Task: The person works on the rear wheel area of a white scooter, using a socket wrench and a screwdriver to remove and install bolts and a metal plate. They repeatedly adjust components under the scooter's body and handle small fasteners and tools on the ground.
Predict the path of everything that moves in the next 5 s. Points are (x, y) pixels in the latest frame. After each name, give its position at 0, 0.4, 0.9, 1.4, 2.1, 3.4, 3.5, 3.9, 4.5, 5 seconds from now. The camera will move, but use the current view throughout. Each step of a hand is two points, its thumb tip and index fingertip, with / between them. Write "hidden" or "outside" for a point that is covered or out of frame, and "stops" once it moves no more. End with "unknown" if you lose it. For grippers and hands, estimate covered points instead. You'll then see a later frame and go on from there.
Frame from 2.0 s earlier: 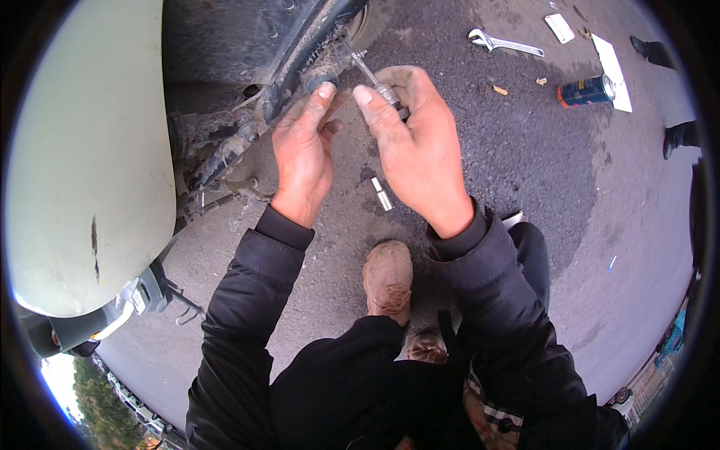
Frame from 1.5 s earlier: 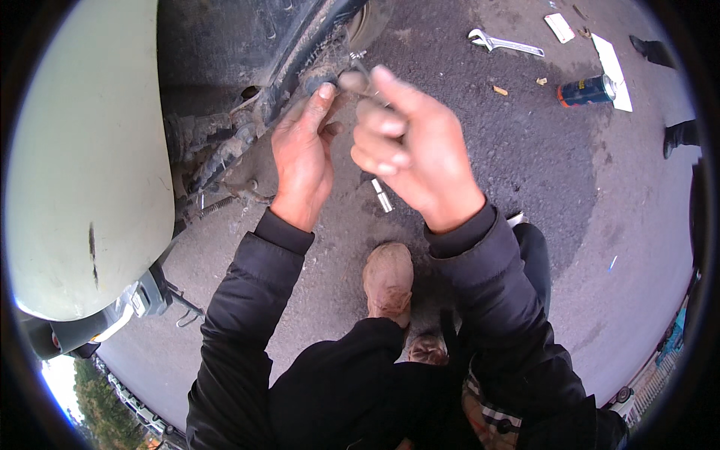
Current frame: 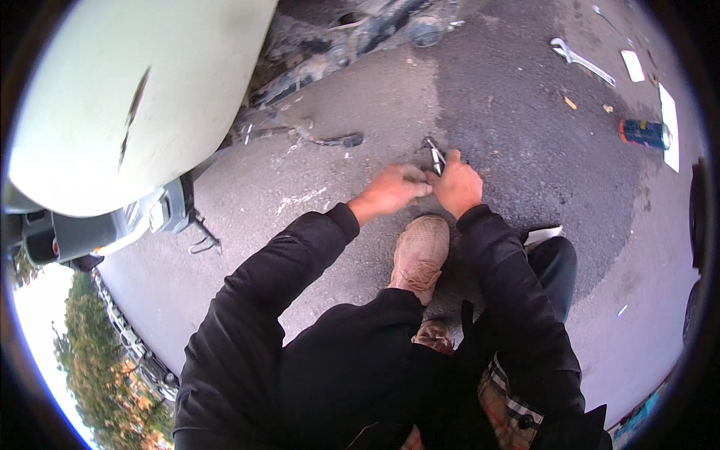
small slim metal wrench: (434, 151) (445, 157) (358, 209) (188, 249) (218, 231) hidden (605, 283) outside hidden outside
silver deep socket: (438, 164) (452, 173) (362, 219) hidden hidden hidden hidden outside hidden hidden
left hand: (430, 187)/(423, 184) (432, 176)/(435, 186) (376, 215)/(373, 233) (199, 240)/(200, 238) (232, 216)/(235, 210) unknown
right hand: (432, 171)/(452, 164) (436, 186)/(449, 182) (481, 222)/(481, 212) (481, 237)/(482, 225) (481, 242)/(485, 228) (560, 212)/(552, 192) (613, 239)/(587, 205) outside unknown

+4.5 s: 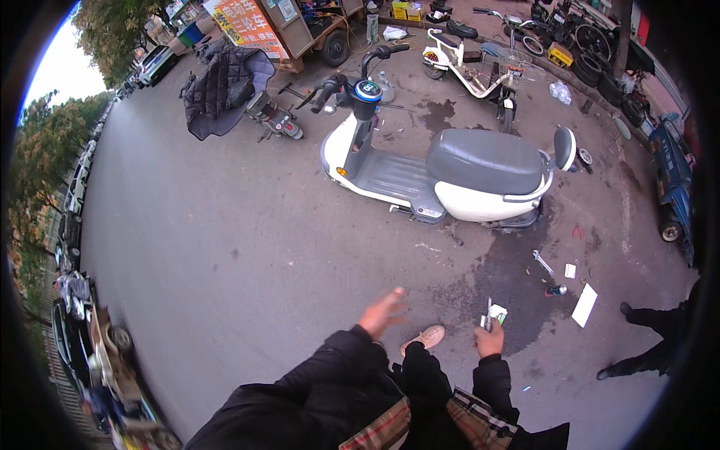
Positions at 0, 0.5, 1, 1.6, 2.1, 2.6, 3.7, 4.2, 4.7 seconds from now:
small slim metal wrench: (489, 312) (478, 435) (464, 444) outside (523, 444) (588, 369) (633, 318) (644, 286) (639, 262)
left hand: (396, 291)/(399, 293) (272, 328)/(273, 323) (292, 349)/(288, 338) (399, 364)/(394, 348) (523, 315)/(517, 301) (580, 263)/(570, 253) (616, 203)/(609, 197) (601, 179)/(596, 175) (591, 155)/(584, 151)
right hand: (477, 331)/(481, 325) (466, 431)/(468, 432) (449, 447)/(450, 446) outside (518, 442)/(511, 447) (582, 367)/(578, 375) (630, 316)/(628, 322) (640, 285)/(639, 292) (635, 262)/(635, 269)

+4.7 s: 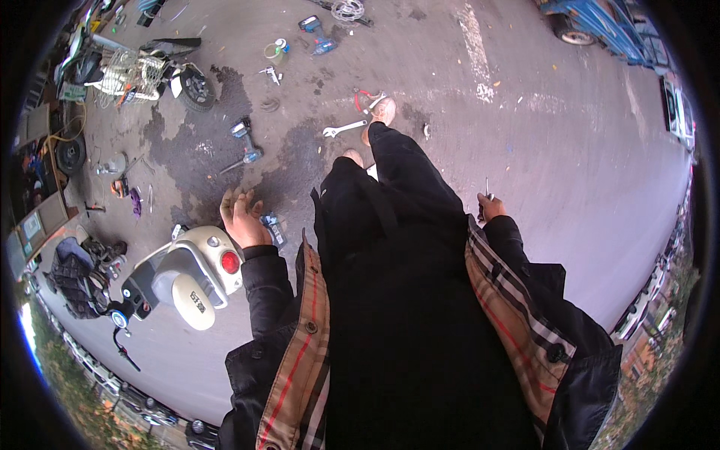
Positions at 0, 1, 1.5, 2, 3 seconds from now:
small slim metal wrench: (488, 190) (507, 108) (508, 109) (463, 79) (355, 33)
left hand: (240, 199)/(231, 192) (306, 212)/(289, 212) (284, 201)/(273, 201) (270, 216)/(261, 214) (400, 239)/(390, 248)
right hand: (478, 193)/(480, 205) (498, 113)/(505, 122) (501, 116)/(508, 126) (485, 91)/(492, 83) (368, 40)/(368, 42)

